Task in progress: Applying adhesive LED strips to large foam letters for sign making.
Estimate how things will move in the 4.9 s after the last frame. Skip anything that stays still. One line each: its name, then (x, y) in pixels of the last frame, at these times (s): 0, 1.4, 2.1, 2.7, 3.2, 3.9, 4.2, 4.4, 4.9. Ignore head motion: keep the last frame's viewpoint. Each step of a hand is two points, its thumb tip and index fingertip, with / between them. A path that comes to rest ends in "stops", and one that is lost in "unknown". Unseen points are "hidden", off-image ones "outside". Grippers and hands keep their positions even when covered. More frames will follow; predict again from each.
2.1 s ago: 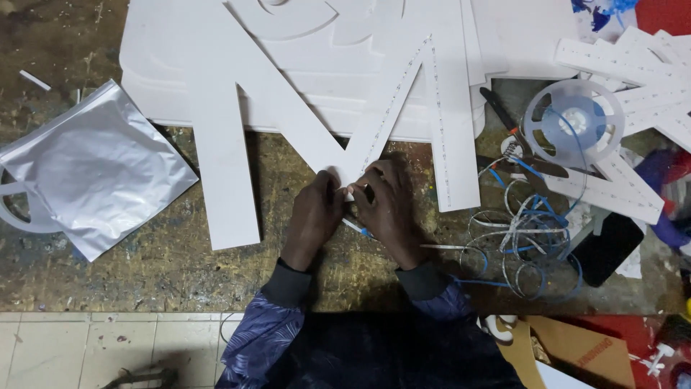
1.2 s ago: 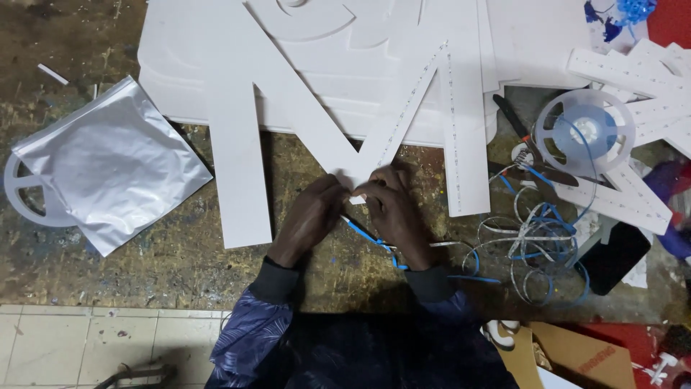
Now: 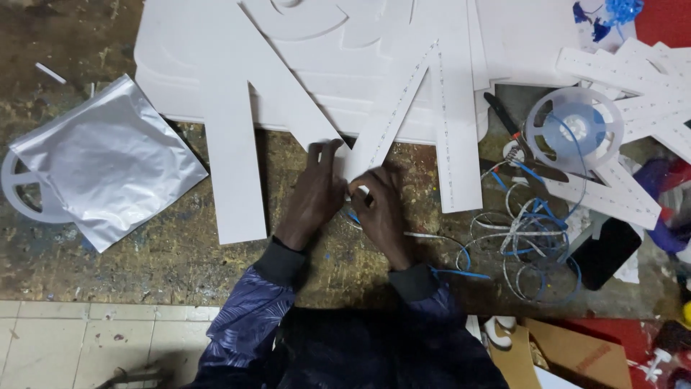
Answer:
large white foam letter M: (355, 162) (469, 157) stops
white adhesive LED strip: (352, 190) (415, 183) (384, 209) (371, 199) (401, 179) (446, 172) (420, 172) (422, 180) (406, 139)
blue backing ribbon: hidden (450, 278) (406, 282) (299, 251) (343, 232) (229, 193) (263, 167) stops
left hand: (341, 184)/(343, 143) (404, 208)/(404, 197) (371, 223)/(386, 200) (275, 181)/(285, 169) (334, 230)/(348, 210) (203, 158)/(198, 148) (395, 194)/(384, 150) (414, 197)/(418, 179) (357, 115)/(344, 113)
right hand: (353, 195)/(352, 195) (444, 196)/(448, 182) (404, 226)/(394, 207) (383, 206)/(368, 188) (410, 166)/(404, 162) (474, 164)/(469, 163) (451, 170)/(446, 166) (452, 176)/(447, 168) (448, 172)/(458, 162)

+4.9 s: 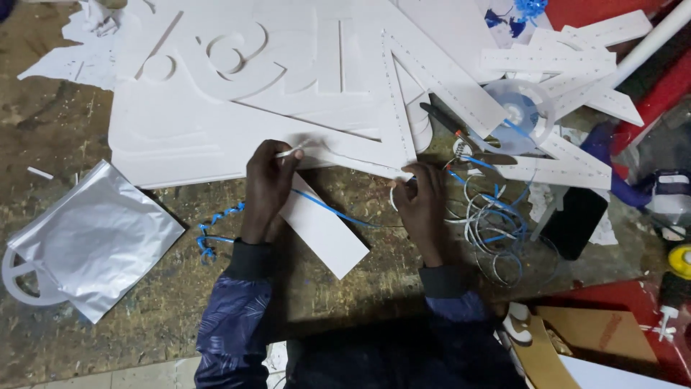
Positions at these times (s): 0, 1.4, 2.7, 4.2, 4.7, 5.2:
white adhesive LED strip: (351, 161) (350, 179) (314, 166) (296, 162) (283, 158) (274, 157)
left hand: (301, 150)/(290, 150) (282, 161)/(274, 165) (283, 157)/(275, 157) (262, 164)/(267, 149) (278, 162)/(268, 157) (266, 153)/(269, 153)
right hand: (398, 181)/(403, 170) (416, 202)/(403, 194) (342, 196)/(324, 172) (334, 190)/(312, 169) (318, 183)/(294, 164) (313, 182)/(281, 160)

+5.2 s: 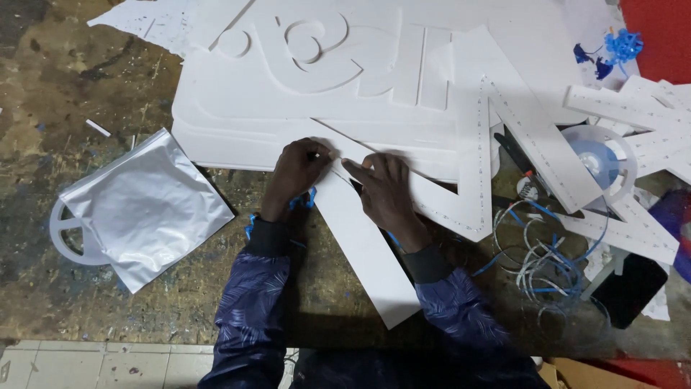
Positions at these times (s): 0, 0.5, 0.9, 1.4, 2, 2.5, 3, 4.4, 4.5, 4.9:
white adhesive LED strip: (337, 160) (332, 160) (328, 161) (329, 170) (358, 161) (344, 166) stops
left hand: (332, 155)/(334, 155) (320, 151)/(326, 137) (317, 156)/(317, 143) (320, 164)/(324, 151) (343, 160)/(353, 156) (338, 164)/(340, 131) (339, 163)/(343, 133) (337, 165)/(339, 136) (337, 165)/(340, 136) (339, 164)/(342, 141)
right hand: (369, 192)/(344, 164) (367, 191)/(342, 161) (365, 194)/(338, 163) (330, 183)/(329, 174) (379, 179)/(370, 172) (358, 161)/(348, 147) (350, 165)/(343, 165) (348, 162)/(345, 159) (348, 162)/(345, 162) (347, 171)/(347, 165)

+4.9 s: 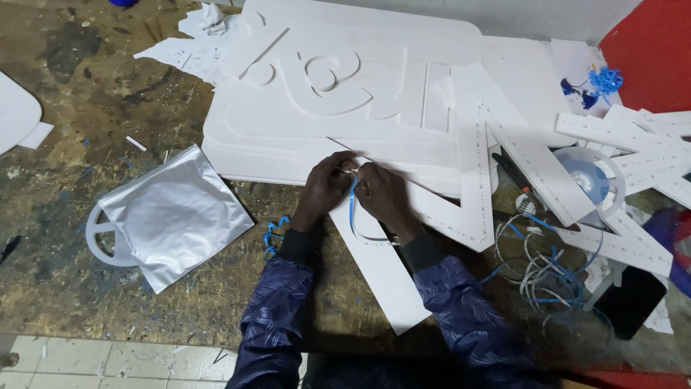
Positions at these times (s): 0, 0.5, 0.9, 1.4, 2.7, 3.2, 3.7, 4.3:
blue backing ribbon: (273, 229) (428, 230) (382, 242) (342, 241) stops
left hand: (353, 177)/(356, 155) (347, 166)/(353, 162) (348, 173)/(352, 166) (341, 169)/(352, 166) (339, 178)/(344, 166) (340, 176)/(346, 167) (341, 173)/(344, 169) (335, 173)/(340, 175)
right hand: (360, 183)/(360, 177) (533, 226)/(536, 222) (433, 191)/(427, 181) (341, 204)/(348, 176) (361, 205)/(352, 194) stops

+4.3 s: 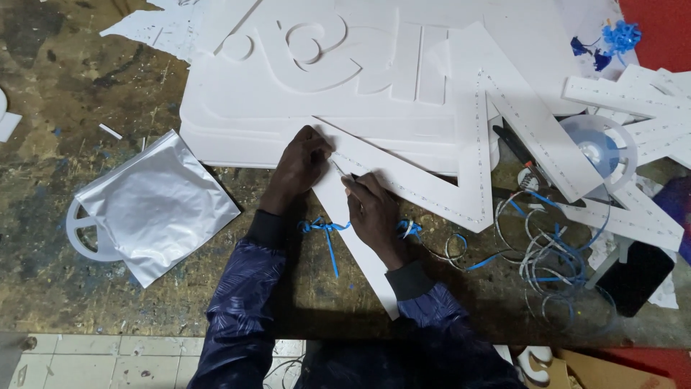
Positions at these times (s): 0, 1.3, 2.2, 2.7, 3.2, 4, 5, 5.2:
white adhesive LED strip: (338, 168) (338, 171) (340, 175) (344, 183) (348, 188) (350, 193) stops
left hand: (324, 154)/(329, 156) (328, 157)/(332, 155) (336, 163)/(339, 149) (343, 176)/(336, 157) (347, 190)/(335, 163) (340, 179)/(334, 165) (335, 169)/(337, 166) (337, 166)/(336, 164)
right hand: (350, 190)/(339, 180) (350, 192)/(339, 185) (352, 192)/(340, 186) (351, 209)/(347, 197) (358, 213)/(352, 203) (361, 218)/(356, 211) stops

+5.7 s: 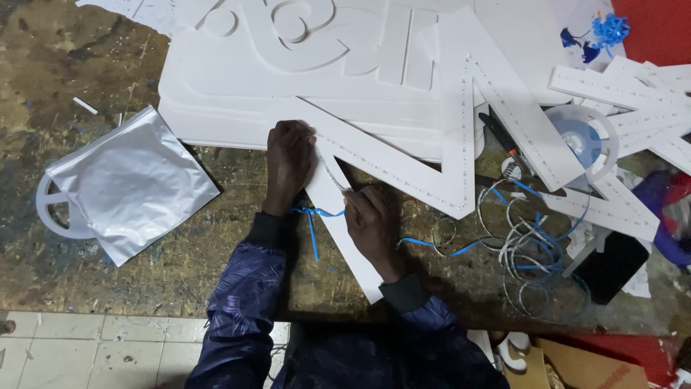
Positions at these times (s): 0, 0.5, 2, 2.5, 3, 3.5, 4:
white adhesive LED strip: (331, 175) (333, 177) (336, 175) (335, 178) (336, 178) (339, 189) (362, 211)
left hand: (312, 136)/(312, 134) (312, 143)/(313, 141) (318, 139)/(313, 138) (318, 137)/(314, 138) (326, 151)/(315, 141) (350, 191)/(326, 160) (344, 188)/(303, 156)
right hand: (348, 199)/(343, 196) (348, 198)/(342, 196) (351, 205)/(345, 203) (351, 205)/(346, 203) (353, 209)/(344, 198) (351, 214)/(345, 203) (377, 228)/(373, 222)

